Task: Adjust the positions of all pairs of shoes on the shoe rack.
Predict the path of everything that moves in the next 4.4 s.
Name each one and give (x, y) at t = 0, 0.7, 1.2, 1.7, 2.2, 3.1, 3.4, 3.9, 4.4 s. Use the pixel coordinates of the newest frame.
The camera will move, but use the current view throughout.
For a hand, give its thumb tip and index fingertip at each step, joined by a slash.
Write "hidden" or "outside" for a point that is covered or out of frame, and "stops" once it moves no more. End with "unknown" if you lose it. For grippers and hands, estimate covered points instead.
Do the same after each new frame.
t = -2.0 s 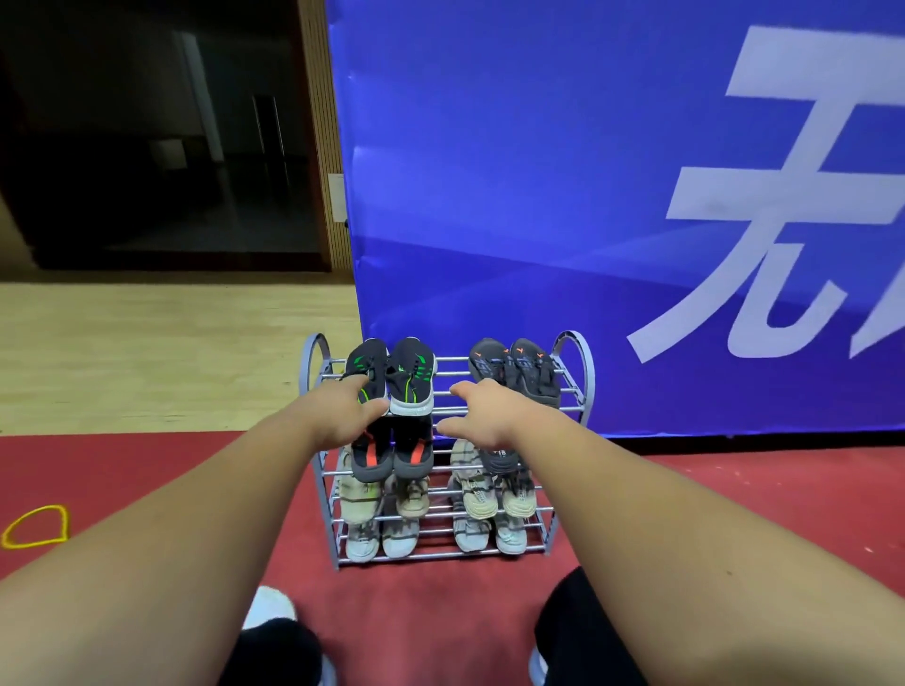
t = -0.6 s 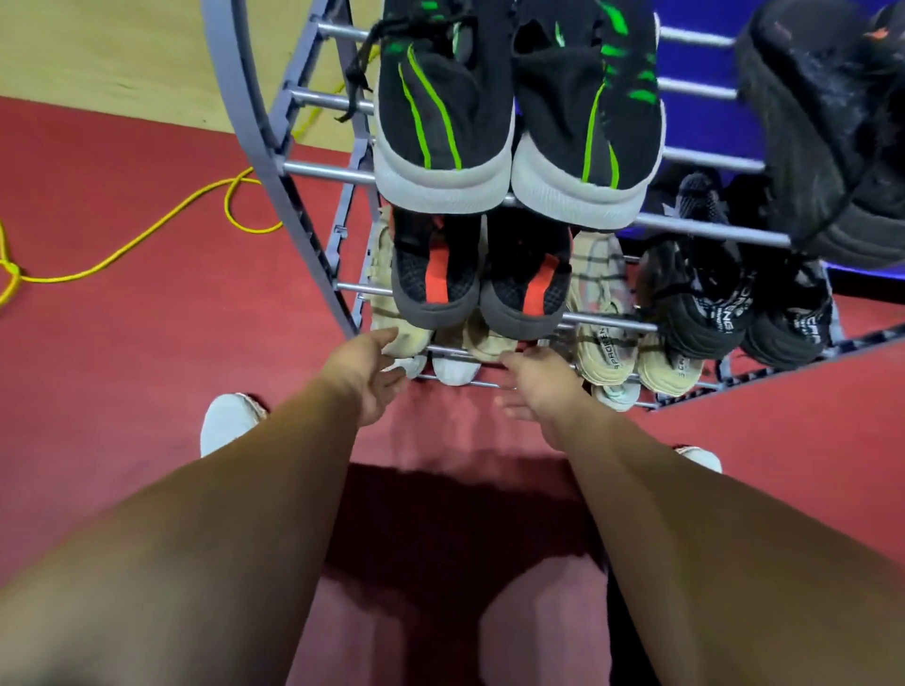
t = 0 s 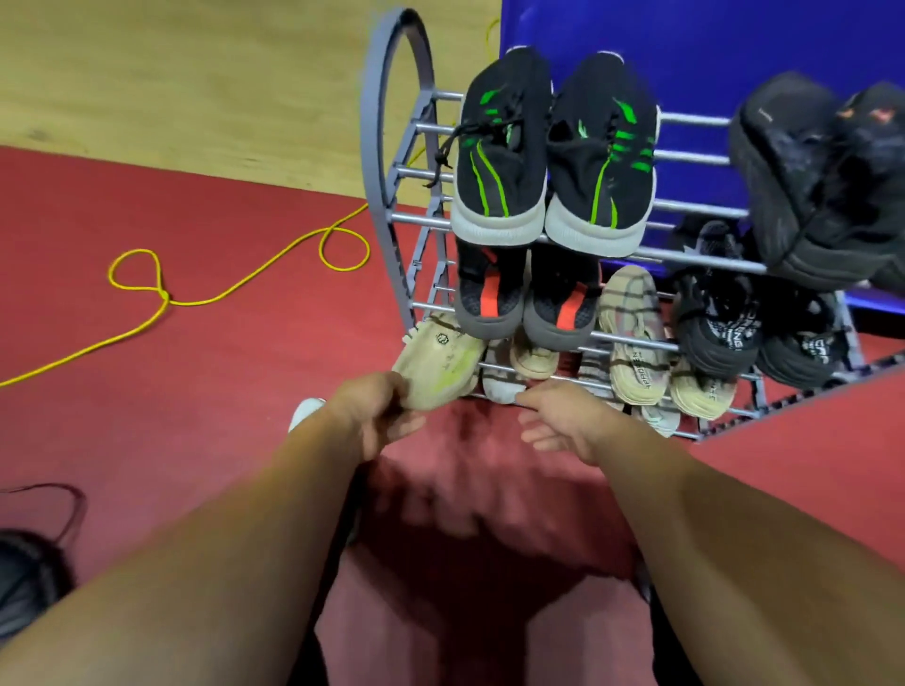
beige sneaker with lime marking: (438, 364) (481, 426) (494, 409) (479, 355) (473, 350) (483, 345) stops
left hand: (408, 398)/(413, 391) (405, 371)/(416, 370) (447, 380)/(453, 379) (462, 355)/(461, 343) (461, 379)/(463, 379) (474, 358)/(461, 350) (477, 360)/(464, 350) (499, 372)/(490, 398) (656, 500)/(585, 379)
right hand: (514, 393)/(521, 401) (546, 398)/(536, 438) (517, 417)/(524, 440) (473, 367)/(463, 361) (537, 358)/(534, 374) (529, 369)/(536, 363) (529, 366)/(535, 366) (555, 416)/(578, 400) outside

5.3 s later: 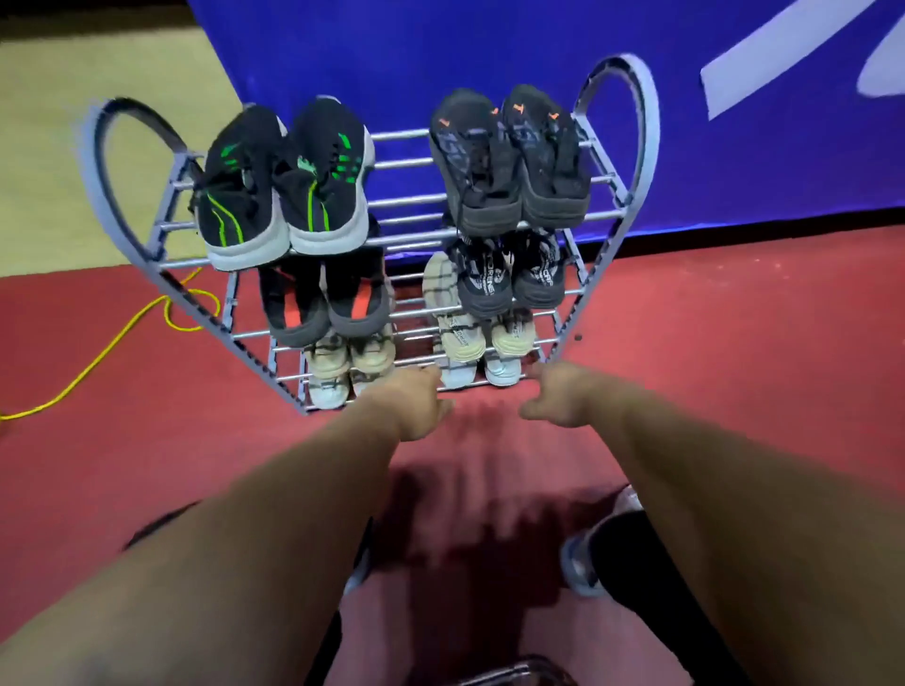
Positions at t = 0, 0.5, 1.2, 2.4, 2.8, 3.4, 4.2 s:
white sneaker with green heel stripe: (457, 372) (457, 372) (458, 373) (449, 422) (477, 428) (467, 389) (469, 381)
left hand: (453, 400)/(430, 377) (460, 388)/(460, 398) (452, 381)/(455, 379) (405, 438)/(416, 434) (443, 387)/(449, 390) (462, 392)/(468, 407) (468, 400)/(468, 405)
right hand: (518, 407)/(534, 380) (512, 393)/(517, 395) (514, 371)/(511, 375) (481, 379)/(475, 408) (496, 443)/(491, 453) (464, 395)/(463, 401) (511, 362)/(525, 370)

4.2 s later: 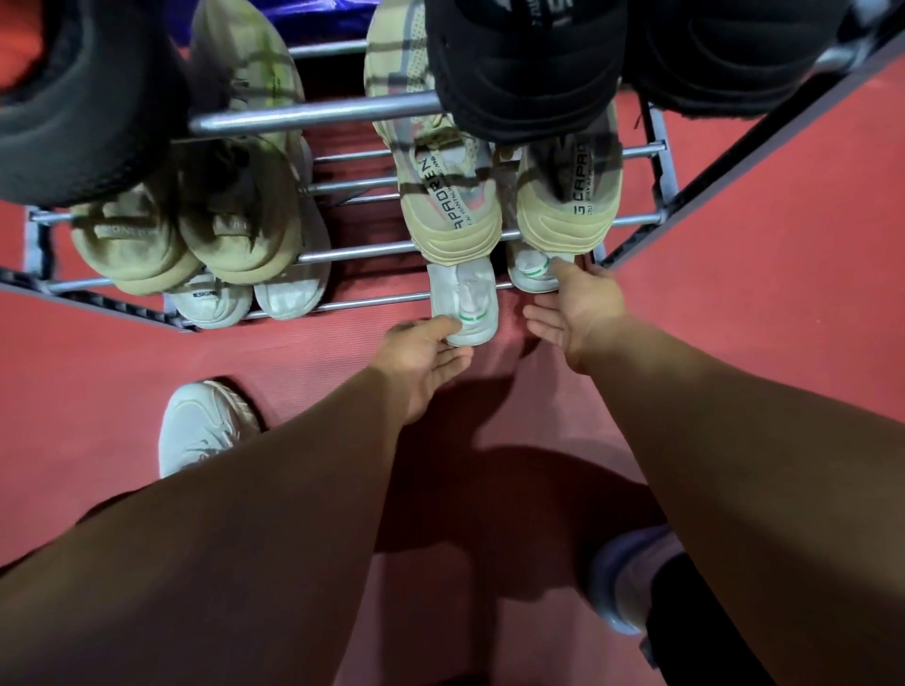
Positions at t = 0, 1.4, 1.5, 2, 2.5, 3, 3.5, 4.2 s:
white sneaker with green heel stripe: (464, 290) (452, 276) (395, 232) stops
white sneaker with black heel label: (296, 276) (296, 276) (296, 276) (296, 276) (289, 285) (319, 315) (315, 370) (213, 373)
left hand: (460, 325)/(460, 331) (447, 283)/(452, 291) (436, 289)/(442, 299) (234, 325)/(245, 340) (192, 320)/(212, 322) (200, 331)/(208, 342) (150, 294)/(219, 317) (97, 452)/(174, 426)
right hand: (547, 258)/(568, 270) (538, 265)/(540, 268) (540, 295)/(524, 298) (319, 318)/(326, 341) (282, 298)/(281, 298) (341, 354)/(336, 344) (403, 395)/(387, 385) (259, 272)/(262, 284)

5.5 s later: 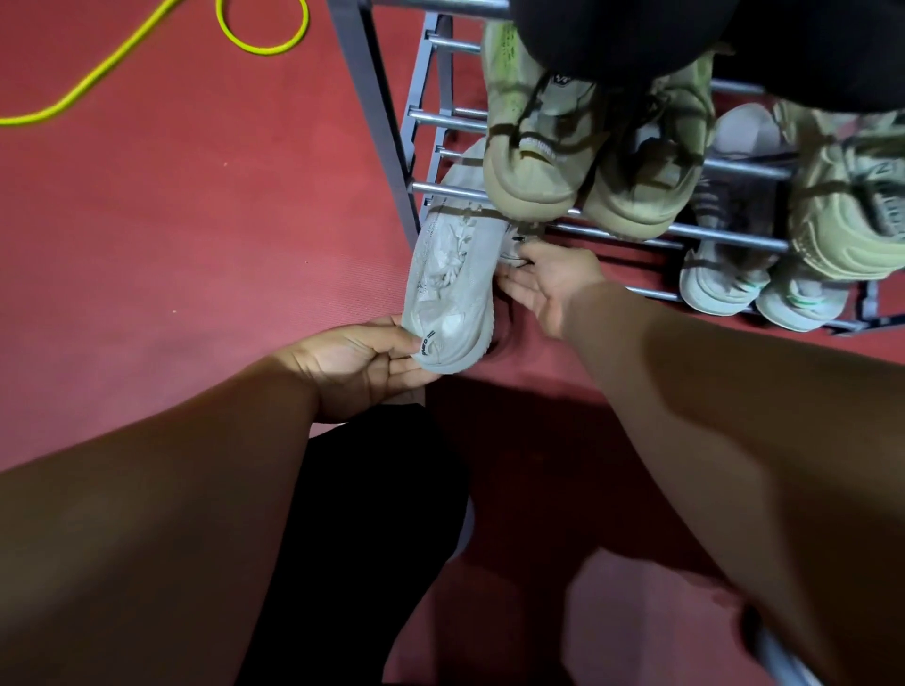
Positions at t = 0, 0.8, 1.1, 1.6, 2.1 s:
white sneaker with black heel label: (457, 269) (467, 237) (479, 241) (481, 237) (488, 234)
white sneaker with black heel label: (519, 243) (555, 250) stops
left hand: (427, 349)/(451, 334) (457, 257)/(454, 254) (468, 266)/(461, 240) (467, 247)/(475, 226) (477, 261)/(483, 264)
right hand: (510, 252)/(503, 252) (557, 267)/(559, 269) (558, 271)/(580, 252) (555, 260)/(576, 247) (566, 277)/(571, 279)

